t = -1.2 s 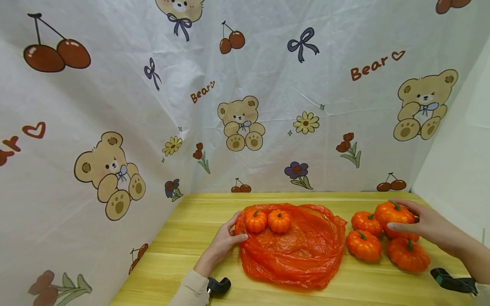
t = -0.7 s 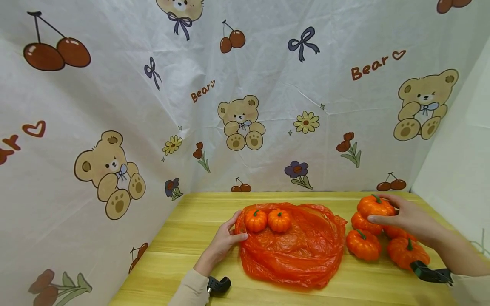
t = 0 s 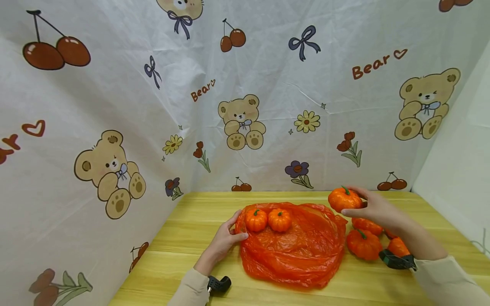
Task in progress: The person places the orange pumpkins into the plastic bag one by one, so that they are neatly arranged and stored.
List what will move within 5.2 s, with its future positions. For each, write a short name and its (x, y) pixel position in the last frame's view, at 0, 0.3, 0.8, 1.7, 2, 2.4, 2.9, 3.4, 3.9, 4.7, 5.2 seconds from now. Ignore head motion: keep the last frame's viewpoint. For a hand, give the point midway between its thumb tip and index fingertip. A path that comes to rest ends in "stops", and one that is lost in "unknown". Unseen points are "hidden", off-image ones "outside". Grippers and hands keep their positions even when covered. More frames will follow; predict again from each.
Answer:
small orange pumpkin: (345, 201) (335, 200) (321, 202) (302, 215) (302, 214) (302, 215) (302, 217) stops
right hand: (347, 200) (337, 199) (321, 204) (305, 216) (306, 215) (307, 216) (306, 218) (308, 220) (311, 218) (333, 218) (353, 219)

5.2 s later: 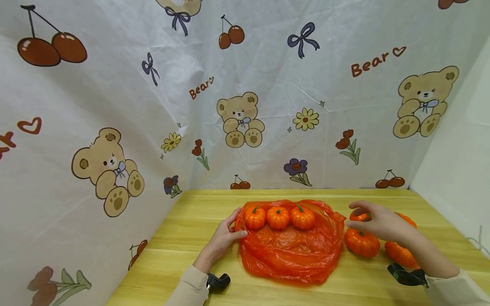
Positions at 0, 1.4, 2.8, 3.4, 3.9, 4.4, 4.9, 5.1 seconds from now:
small orange pumpkin: (402, 254) (402, 254) (402, 254) (407, 254) (409, 253) (403, 240) (385, 223) (374, 218)
right hand: (352, 217) (393, 223) (406, 242) (407, 249) (411, 246) (405, 232) (388, 215) (378, 211)

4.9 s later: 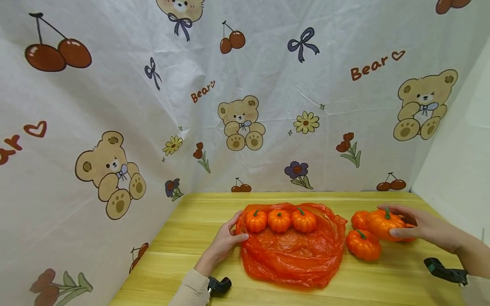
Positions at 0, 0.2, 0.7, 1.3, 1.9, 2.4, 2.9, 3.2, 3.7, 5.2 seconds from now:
small orange pumpkin: (386, 224) (375, 219) (350, 210) (325, 210) (299, 214) (282, 220) (271, 226) (267, 231) (263, 236) (263, 239)
right hand: (389, 217) (379, 213) (353, 208) (326, 209) (299, 213) (285, 220) (272, 226) (268, 230) (264, 236) (276, 231)

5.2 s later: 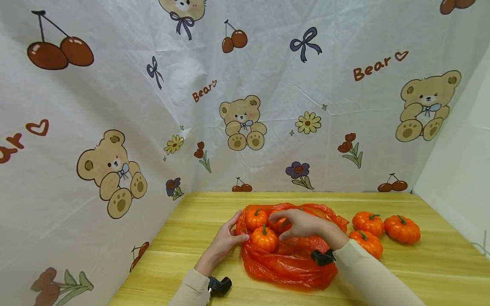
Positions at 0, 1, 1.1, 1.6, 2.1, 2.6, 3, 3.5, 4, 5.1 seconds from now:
small orange pumpkin: (367, 244) (367, 244) (367, 244) (367, 244) (367, 244) (367, 244) (365, 248) (367, 250) (369, 252) (356, 230)
right hand: (277, 232) (320, 220) (324, 219) (345, 222) (355, 230) (360, 237) (363, 242) (365, 244) (367, 251) (353, 227)

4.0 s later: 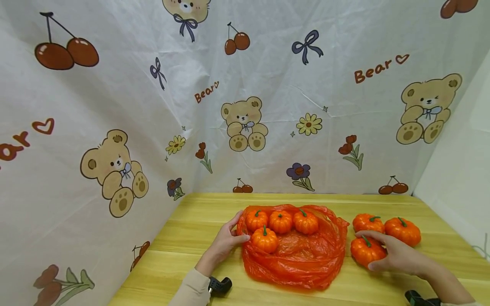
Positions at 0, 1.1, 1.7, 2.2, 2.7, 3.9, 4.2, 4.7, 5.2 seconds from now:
small orange pumpkin: (368, 252) (356, 229) (344, 220) (325, 220) (309, 224) (289, 235) (290, 239) stops
right hand: (367, 252) (353, 228) (341, 221) (326, 220) (311, 226) (291, 236) (292, 238) (293, 238) (303, 228)

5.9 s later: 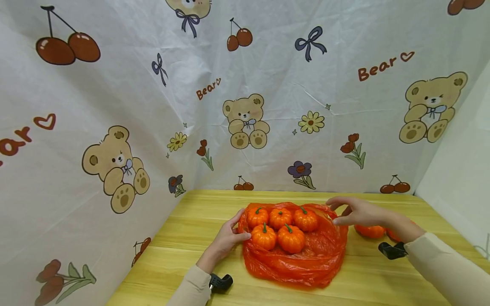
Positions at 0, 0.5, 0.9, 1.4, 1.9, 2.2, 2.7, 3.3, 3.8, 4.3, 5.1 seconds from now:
small orange pumpkin: (396, 234) (396, 234) (396, 234) (396, 234) (396, 234) (396, 234) (406, 233) (406, 230) (404, 218) (390, 214) (342, 217)
right hand: (333, 215) (355, 210) (371, 207) (388, 211) (398, 218) (401, 224) (399, 230) (399, 226) (397, 216) (383, 212) (339, 218)

